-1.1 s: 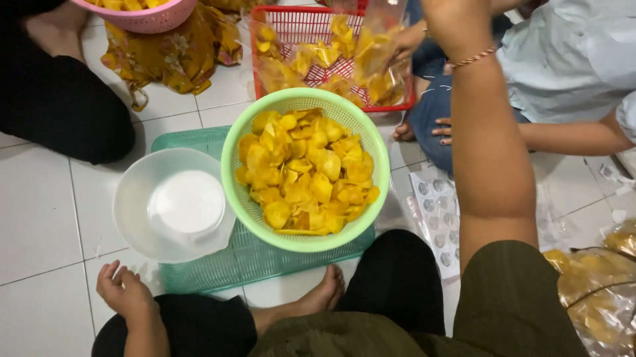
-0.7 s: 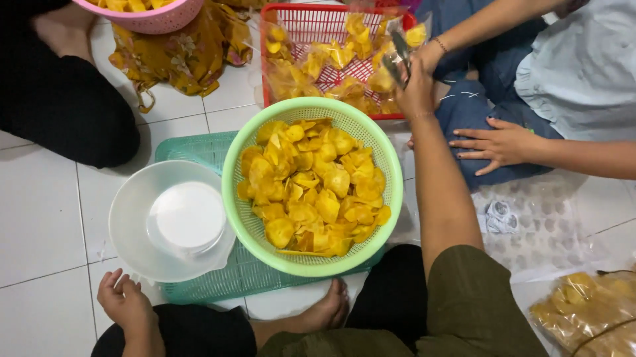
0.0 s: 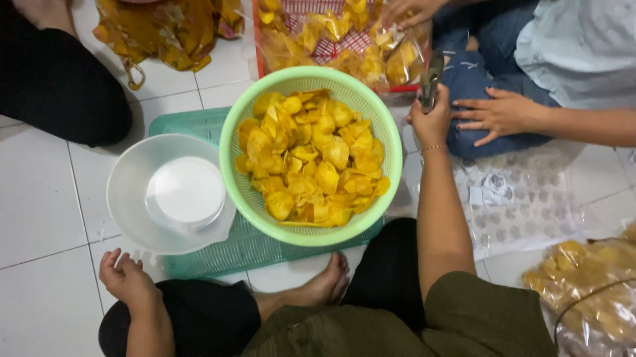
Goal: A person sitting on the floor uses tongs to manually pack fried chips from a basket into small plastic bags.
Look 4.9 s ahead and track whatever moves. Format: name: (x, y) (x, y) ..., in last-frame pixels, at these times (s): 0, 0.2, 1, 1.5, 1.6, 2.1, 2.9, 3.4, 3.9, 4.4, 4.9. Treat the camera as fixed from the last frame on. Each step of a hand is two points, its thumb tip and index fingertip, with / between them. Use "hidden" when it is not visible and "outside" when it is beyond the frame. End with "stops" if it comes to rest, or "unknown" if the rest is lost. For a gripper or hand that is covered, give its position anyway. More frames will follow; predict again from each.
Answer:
metal tongs: (430, 82) (406, 133) (412, 163) (446, 183) (439, 196) (419, 229) (392, 200) (398, 199) (424, 216) (407, 249) (327, 294)
empty clear plastic bag: hidden hidden hidden (419, 186) (411, 198) (395, 220) (387, 224) (347, 263) (187, 264) (165, 285) (182, 260)
left hand: (124, 262)/(116, 250) (122, 261)/(113, 249) (120, 263)/(109, 250) (90, 321)/(74, 312) (139, 320)/(135, 315) (381, 256)/(397, 239) (375, 250)/(387, 228) (332, 286)/(348, 275) (179, 265)/(167, 228) (146, 308)/(127, 257) (165, 300)/(146, 248)
right hand: (417, 106)/(429, 88) (404, 147)/(413, 145) (414, 177)/(415, 171) (430, 187)/(430, 181) (424, 196)/(423, 189) (402, 216)/(398, 208) (395, 165)/(390, 161) (408, 169)/(403, 167) (458, 202)/(436, 186) (395, 234)/(393, 214) (313, 334)/(298, 262)

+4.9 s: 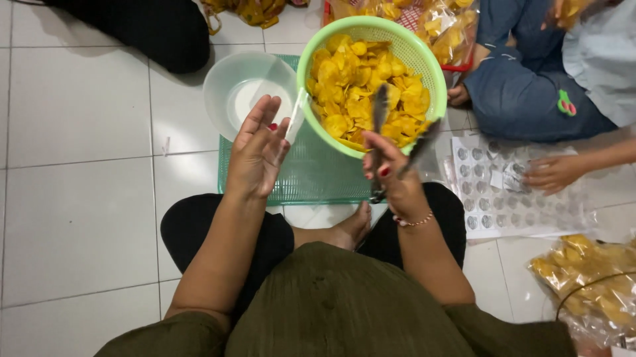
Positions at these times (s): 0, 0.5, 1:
metal tongs: (394, 149) (348, 138) (357, 136)
empty clear plastic bag: (286, 112) (262, 88) (286, 96)
left hand: (276, 131)/(264, 96) (262, 132)/(230, 100) (320, 160)/(314, 132)
right hand: (384, 167)/(367, 134) (329, 170)/(334, 129) (332, 156)/(330, 164)

